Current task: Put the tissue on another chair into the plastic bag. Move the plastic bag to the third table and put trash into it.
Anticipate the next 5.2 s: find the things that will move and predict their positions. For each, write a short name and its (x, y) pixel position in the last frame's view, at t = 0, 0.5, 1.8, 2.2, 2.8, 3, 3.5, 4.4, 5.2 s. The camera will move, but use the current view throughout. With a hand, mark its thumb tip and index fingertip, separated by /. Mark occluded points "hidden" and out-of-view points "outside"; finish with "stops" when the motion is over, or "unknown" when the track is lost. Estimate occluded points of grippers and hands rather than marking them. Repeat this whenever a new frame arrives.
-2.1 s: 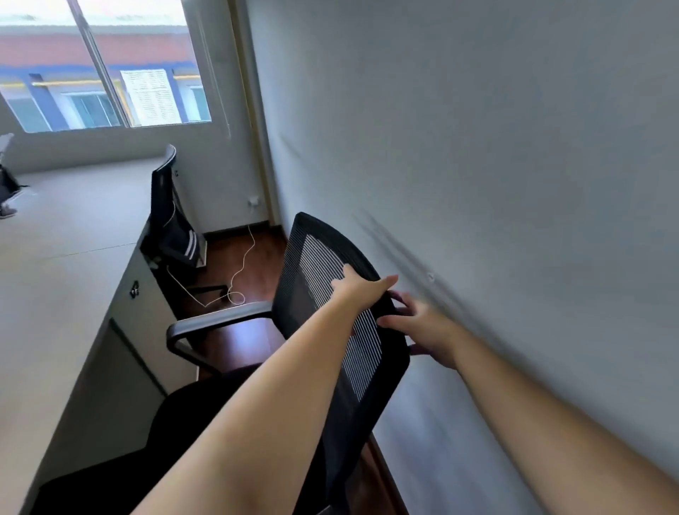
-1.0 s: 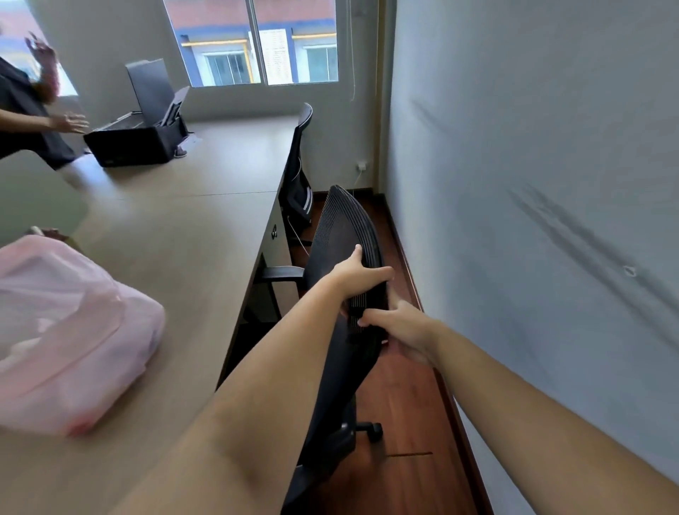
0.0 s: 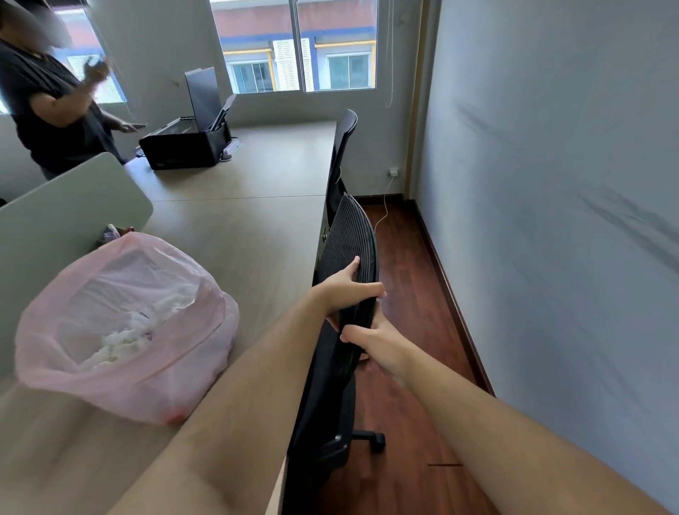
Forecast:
black mesh office chair: (342, 324) (341, 338) (278, 320) (278, 320) (278, 320) hidden hidden hidden hidden
pink plastic bag: (129, 327) (129, 327) (156, 323) (148, 261) hidden hidden hidden hidden hidden
left hand: (382, 291)/(358, 253) (332, 290)/(315, 276) (51, 328)/(68, 292) (10, 229)/(31, 171) unknown
right hand: (341, 335)/(348, 293) (363, 307)/(379, 289) (200, 304)/(216, 277) (237, 246)/(252, 178) unknown

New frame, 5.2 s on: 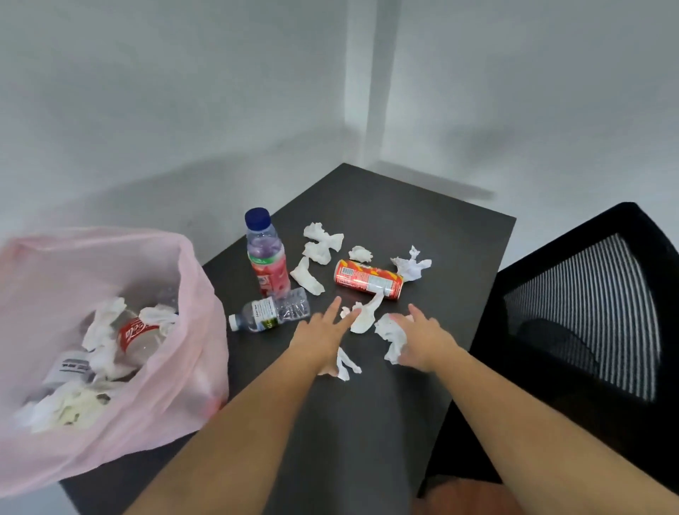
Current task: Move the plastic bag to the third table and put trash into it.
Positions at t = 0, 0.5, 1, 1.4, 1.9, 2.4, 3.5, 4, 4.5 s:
blue-capped bottle with pink label: (267, 255) (267, 255) (267, 255) (267, 255) (267, 255) (278, 255) (95, 274) (167, 315) hidden
small clear water bottle: (272, 311) (272, 311) (272, 311) (272, 311) (272, 311) (296, 307) (45, 351) (114, 366) (122, 352)
white tissue strips: (359, 324) (356, 344) (227, 214) (49, 322) hidden hidden hidden hidden hidden
crumpled white tissue: (390, 336) (402, 337) (282, 222) (125, 337) hidden hidden hidden hidden hidden
left hand: (333, 374)/(357, 304) (347, 347)/(352, 345) (215, 220)/(221, 215) (87, 370)/(80, 326) (226, 235)/(219, 209) (269, 334)/(264, 304) (35, 365)/(7, 344) (129, 396)/(115, 370) (220, 242)/(218, 233)
right hand: (397, 357)/(389, 314) (416, 336)/(406, 333) (294, 227)/(283, 231) (123, 343)/(113, 300) (223, 185)/(217, 164) (267, 231)/(264, 211) (71, 278)/(66, 248) (173, 347)/(146, 334) (317, 219)/(302, 226)

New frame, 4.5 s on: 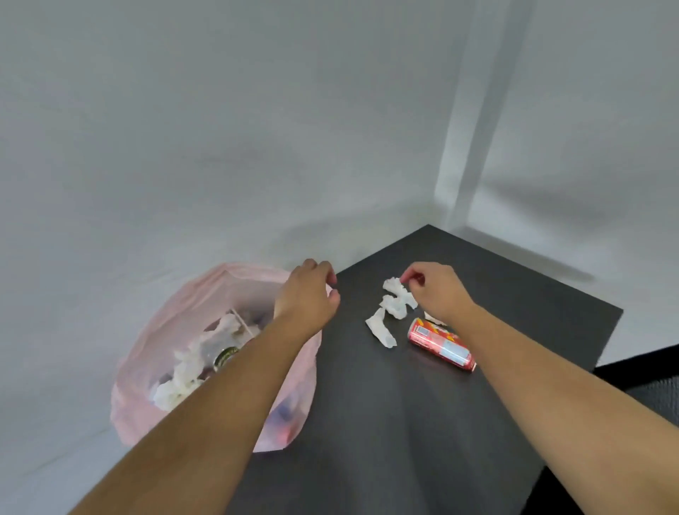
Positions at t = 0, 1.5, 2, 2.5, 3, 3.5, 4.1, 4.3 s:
red and orange drink can: (442, 344) (442, 344) (442, 344) (442, 344) (427, 364) (505, 327) (491, 332) (490, 306)
white tissue pieces: (385, 321) (385, 239) (229, 331) hidden hidden hidden hidden hidden
crumpled bluish-white paper: hidden (436, 264) (267, 329) (273, 336) (278, 342) stops
twisted white tissue: (400, 291) (400, 291) (400, 291) (400, 291) (400, 291) (400, 291) (435, 344) (423, 313)
left hand: (334, 285)/(332, 276) (375, 254)/(381, 255) (227, 360)/(230, 339) (295, 284)/(300, 266) (398, 335)/(400, 322) (429, 316)/(414, 279) (427, 340)/(429, 349) (413, 310)/(418, 317)
right hand: (417, 279)/(401, 283) (450, 276)/(436, 278) (277, 335)/(260, 307) (361, 295)/(367, 268) (429, 396)/(440, 358) (496, 349)/(525, 329) (482, 356)/(507, 338) (477, 332)/(503, 316)

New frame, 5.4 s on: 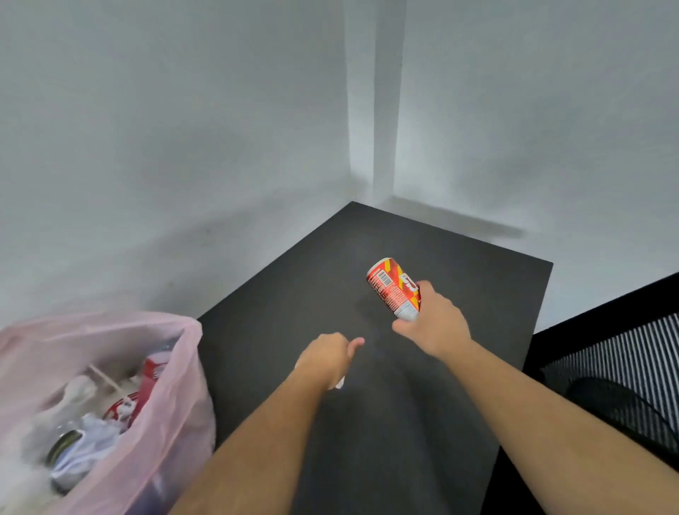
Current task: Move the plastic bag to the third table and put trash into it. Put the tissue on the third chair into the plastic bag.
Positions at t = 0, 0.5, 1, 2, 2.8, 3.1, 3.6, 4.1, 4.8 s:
pink plastic bag: (101, 414) (101, 414) (101, 414) (104, 413) (286, 325) (292, 328) stops
black mesh office chair: (615, 377) (615, 377) (615, 377) (615, 377) (615, 377) (615, 377) (577, 508) outside outside
red and orange drink can: (396, 290) (202, 289) (269, 292) stops
left hand: (361, 335)/(341, 365) (15, 305)/(12, 346) outside outside (189, 380)/(181, 284) (166, 359)/(137, 264) outside outside unknown
right hand: (389, 322)/(416, 284) (107, 348)/(151, 292) (52, 374)/(85, 345) (196, 360)/(206, 357) (363, 286)/(354, 248) (428, 252)/(433, 206) outside outside unknown

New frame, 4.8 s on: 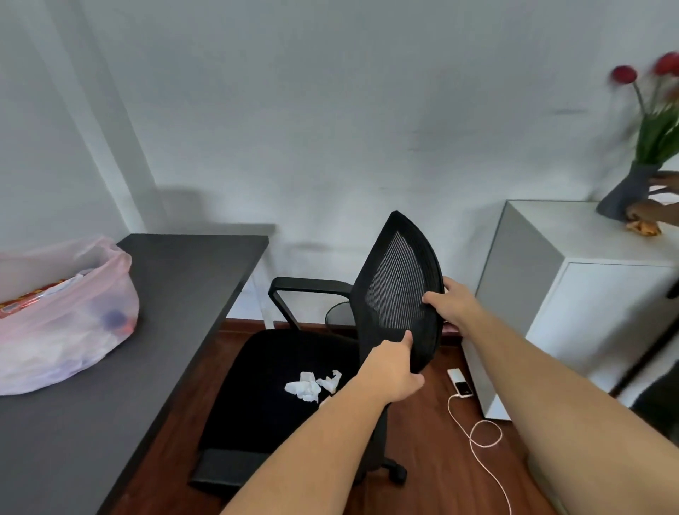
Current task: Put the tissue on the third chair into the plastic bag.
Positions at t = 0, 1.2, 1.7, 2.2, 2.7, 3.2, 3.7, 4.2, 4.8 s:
crumpled white tissue pieces: (310, 385) (310, 385) (335, 393) (295, 330) (140, 301) outside (5, 306) stops
long crumpled white tissue: hidden (332, 412) (328, 427) (326, 330) (222, 263) (34, 253) (48, 293) stops
left hand: (418, 372)/(408, 324) (307, 400)/(322, 360) (324, 387)/(325, 391) (283, 326)/(289, 326) (124, 299)/(135, 290) outside outside (55, 245)/(60, 222) (450, 313)/(417, 281)
right hand: (426, 298)/(424, 289) (323, 420)/(343, 391) (334, 426)/(337, 426) (331, 332)/(329, 333) (225, 271)/(222, 276) (38, 263)/(41, 265) (46, 276)/(30, 264) (120, 224)/(116, 214) (446, 250)/(465, 237)

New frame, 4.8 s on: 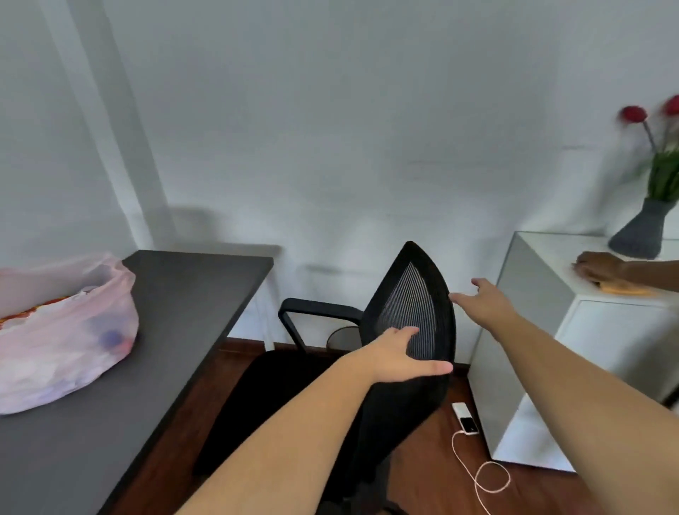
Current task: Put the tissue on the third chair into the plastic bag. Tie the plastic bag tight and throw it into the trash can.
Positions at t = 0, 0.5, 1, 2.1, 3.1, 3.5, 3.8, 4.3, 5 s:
pink plastic bag: (62, 331) (62, 331) (62, 331) (62, 331) (62, 331) (77, 330) (73, 332) (35, 387) (16, 441)
black mesh office chair: (366, 388) (366, 395) (323, 380) (246, 362) (237, 313) stops
left hand: (450, 367)/(417, 326) (463, 389)/(433, 338) (355, 374)/(350, 364) (220, 355)/(219, 353) (29, 303)/(22, 290) outside outside outside outside
right hand: (449, 295)/(471, 281) (443, 326)/(441, 320) (369, 318)/(370, 315) (242, 308)/(247, 305) (127, 262)/(157, 247) (97, 283)/(141, 280) (128, 287)/(124, 292) (92, 325)/(89, 328) (61, 328)/(57, 360)

